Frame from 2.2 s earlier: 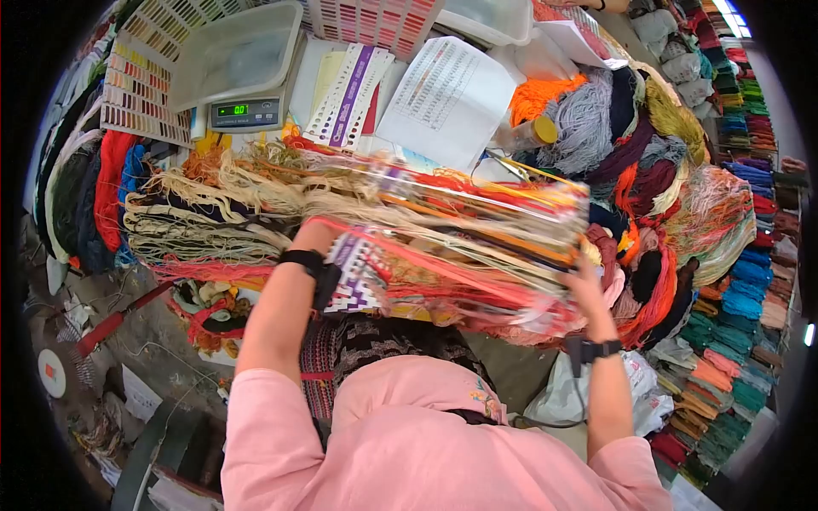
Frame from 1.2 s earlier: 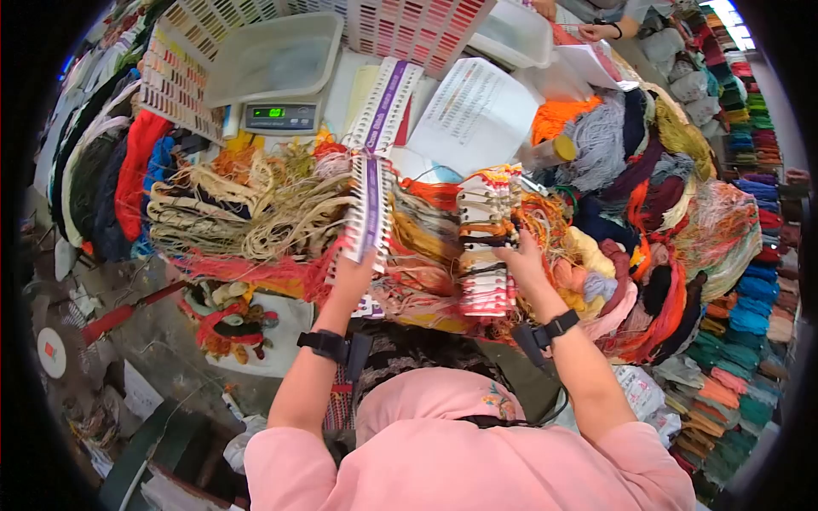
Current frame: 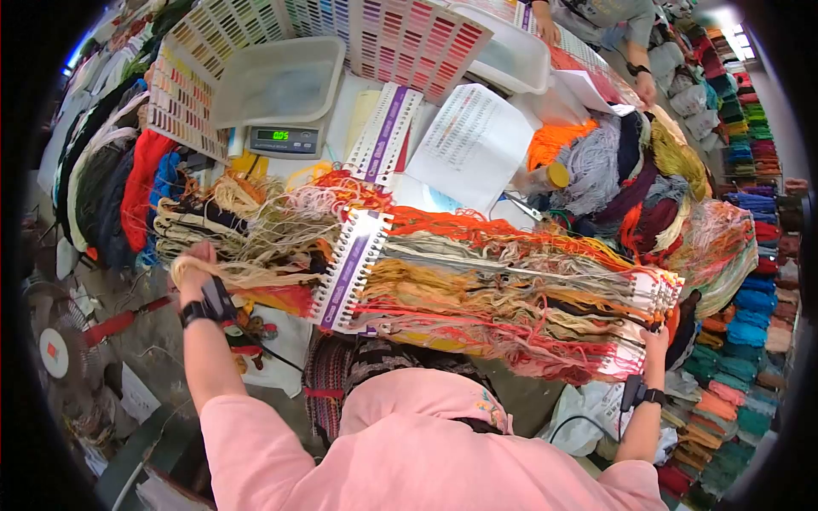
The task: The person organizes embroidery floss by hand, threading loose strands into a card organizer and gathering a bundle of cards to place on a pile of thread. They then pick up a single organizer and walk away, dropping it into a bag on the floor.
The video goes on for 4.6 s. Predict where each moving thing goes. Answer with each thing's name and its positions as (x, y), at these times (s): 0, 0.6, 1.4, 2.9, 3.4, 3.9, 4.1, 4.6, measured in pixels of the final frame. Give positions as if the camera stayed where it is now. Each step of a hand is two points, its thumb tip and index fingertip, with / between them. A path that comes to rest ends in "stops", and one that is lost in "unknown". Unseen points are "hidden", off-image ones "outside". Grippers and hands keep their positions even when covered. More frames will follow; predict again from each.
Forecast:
bundle of threaded floss cards: (643, 322) (466, 266) (465, 268) (437, 249) (540, 277) (643, 316) (605, 289) (567, 283)
left hand: (199, 247)/(205, 246) (318, 317)/(319, 315) (317, 308)/(318, 307) (250, 289)/(250, 285) (399, 239)/(397, 225) (217, 234)/(220, 229) (263, 268)/(263, 266) (541, 347)/(541, 334)
right hand: (643, 331)/(651, 320) (471, 274)/(484, 258) (466, 281)/(484, 269) (429, 274)/(451, 252) (544, 305)/(551, 275) (647, 327)/(650, 307) (619, 306)/(627, 292) (572, 289)/(582, 281)

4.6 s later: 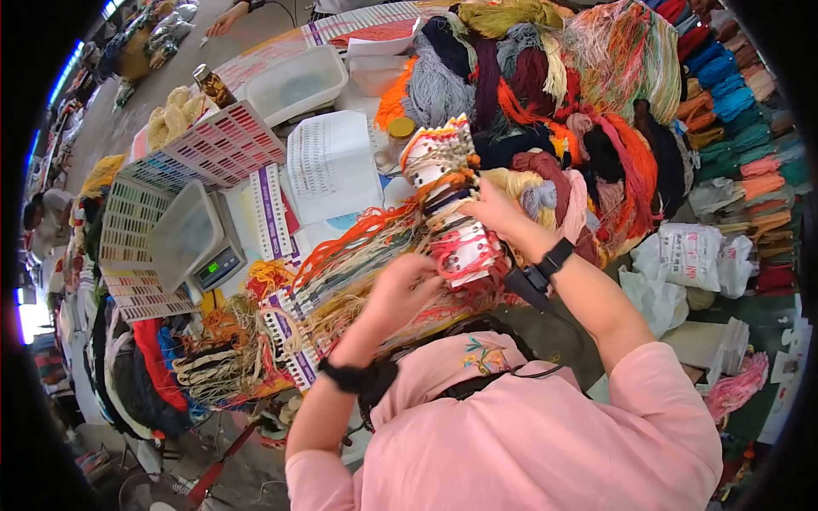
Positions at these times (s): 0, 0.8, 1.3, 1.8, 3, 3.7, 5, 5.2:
bundle of threaded floss cards: (454, 204) (483, 191) (464, 192) (421, 250) (415, 249) (367, 256) (515, 168) (511, 169)
purple-striped floss card: (294, 339) (294, 339) (294, 339) (294, 339) (330, 341) hidden hidden hidden
left hand: (432, 281)/(426, 269) (318, 341)/(321, 350) (299, 382)/(289, 384) (249, 363)/(250, 357) (319, 365)/(322, 363) (390, 325)/(391, 304) (278, 379)/(277, 377) (281, 316)/(273, 306)
right hand: (458, 206)/(471, 190) (503, 192)/(501, 176) (482, 198)/(485, 175) (433, 259)/(436, 234) (423, 251)/(427, 236) (365, 278)/(382, 256) (520, 175)/(524, 154) (520, 180)/(526, 155)

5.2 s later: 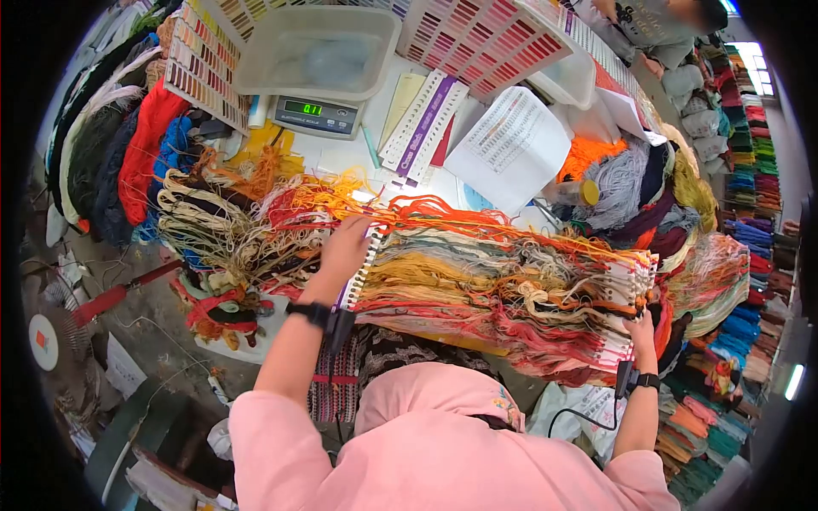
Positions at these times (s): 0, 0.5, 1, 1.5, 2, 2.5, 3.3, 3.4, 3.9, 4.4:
bundle of threaded floss cards: (626, 307) (631, 343) (628, 328) (538, 275) (537, 280) (498, 246) (603, 282) (634, 297) (645, 328) (593, 288)
left hand: (368, 243)/(366, 224) (314, 182)/(319, 178) (242, 258)/(241, 260) (330, 318)/(327, 315) (352, 302)/(352, 300) (464, 317)/(463, 312) (326, 259)/(322, 253) (316, 259)/(312, 254) (221, 209)/(236, 205) (267, 294)/(273, 304)
right hand: (628, 321)/(640, 307) (631, 361)/(642, 349) (626, 336)/(634, 326) (545, 300)/(563, 283) (544, 295)/(553, 280) (493, 267)/(514, 258) (603, 304)/(614, 282) (629, 315)/(639, 299) (646, 339)/(660, 323) (602, 311)/(612, 287)

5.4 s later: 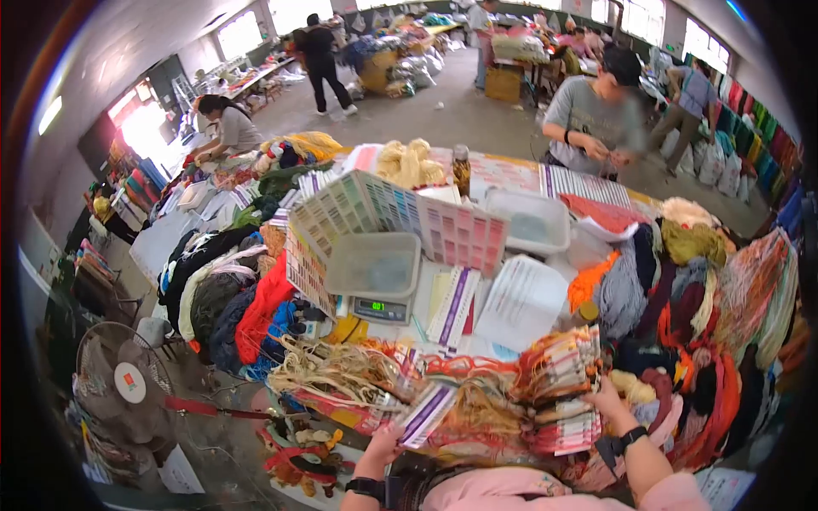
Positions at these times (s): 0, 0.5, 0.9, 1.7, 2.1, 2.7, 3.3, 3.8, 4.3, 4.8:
bundle of threaded floss cards: (566, 387) (519, 375) (507, 378) (688, 392) (579, 378) (570, 383) (520, 371) (553, 377) (644, 374) (681, 379)
purple-striped floss card: hidden hidden hidden (380, 382) (380, 382) (435, 394) hidden hidden hidden hidden
left hand: (401, 425)/(399, 419) (496, 421)/(494, 410) (498, 440)/(504, 426) (291, 366)/(300, 363) (365, 420)/(367, 422) (408, 402)/(419, 402) (497, 426)/(500, 418) (413, 396)/(412, 396) (415, 406)/(419, 407) (341, 380)/(348, 378)
right hand: (581, 396)/(588, 378) (521, 389)/(540, 379) (501, 400)/(523, 384) (689, 401)/(697, 387) (588, 389)/(595, 368) (580, 394)/(590, 372) (508, 387)/(531, 378) (551, 394)/(560, 374) (640, 387)/(649, 367) (684, 390)/(691, 376)

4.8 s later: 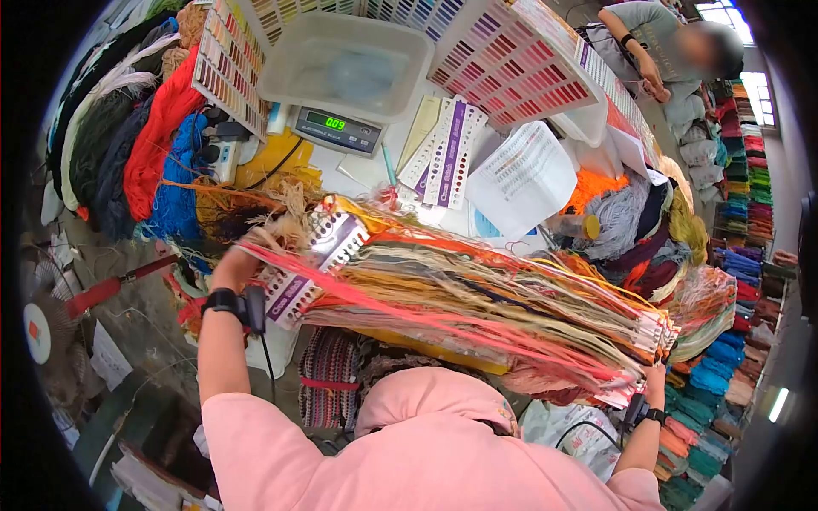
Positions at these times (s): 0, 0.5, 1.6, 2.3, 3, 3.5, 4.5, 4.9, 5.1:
bundle of threaded floss cards: (643, 354) (625, 348) (578, 331) (515, 292) (504, 279) (645, 364) (577, 330) (573, 330) (539, 298)
purple-striped floss card: (314, 266) (314, 266) (320, 245) (486, 284) hidden hidden hidden hidden hidden
purple-striped floss card: hidden hidden hidden (343, 271) (343, 271) (343, 271) (309, 238) (424, 273) (475, 270)
left hand: (272, 248)/(280, 241) (231, 258)/(231, 262) (289, 276)/(301, 264) (464, 332)/(473, 305) (451, 315)/(458, 301) (238, 174)/(246, 185) (280, 256)/(293, 252) (406, 312)/(409, 308) (464, 325)/(462, 315)
right hand: (642, 367)/(650, 356) (623, 364)/(635, 348) (584, 364)/(595, 339) (518, 301)/(536, 294) (487, 297)/(519, 280) (642, 374)/(649, 361) (587, 354)/(599, 333) (579, 347)/(591, 330) (541, 310)/(555, 304)

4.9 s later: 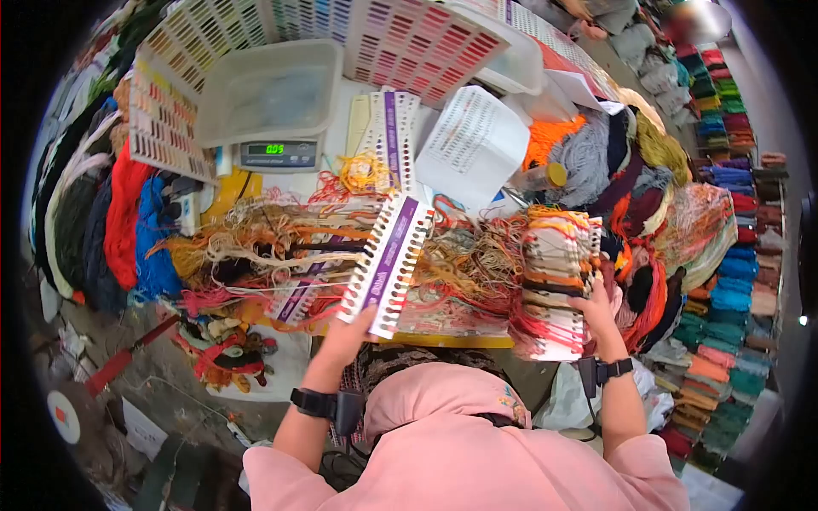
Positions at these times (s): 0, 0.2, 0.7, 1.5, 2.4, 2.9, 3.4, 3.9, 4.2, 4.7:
bundle of threaded floss cards: (560, 284) (516, 259) (487, 244) (649, 296) (640, 295) (643, 310) (639, 299) (558, 274) (522, 274) (481, 255)
purple-striped floss card: (389, 264) (445, 249) hidden hidden hidden hidden hidden hidden hidden hidden
purple-striped floss card: (311, 277) (311, 277) (311, 277) (311, 277) (311, 277) (311, 277) (311, 277) (270, 300) (260, 282) (426, 252)
left hand: (373, 307)/(378, 302) (443, 306)/(440, 297) (459, 323)/(466, 304) (183, 267)/(190, 264) (188, 284)/(187, 276) (241, 242)/(242, 241) (115, 285)/(119, 280) (281, 348)/(283, 346) (278, 331)/(279, 327) (426, 306)/(425, 290)
right hand: (570, 299)/(579, 278) (520, 271)/(535, 261) (467, 268)/(495, 252) (648, 307)/(656, 292) (638, 308)/(657, 287) (639, 325)/(657, 309) (638, 313)/(651, 298) (576, 298)/(582, 269) (539, 288)/(546, 259) (485, 263)/(504, 252)

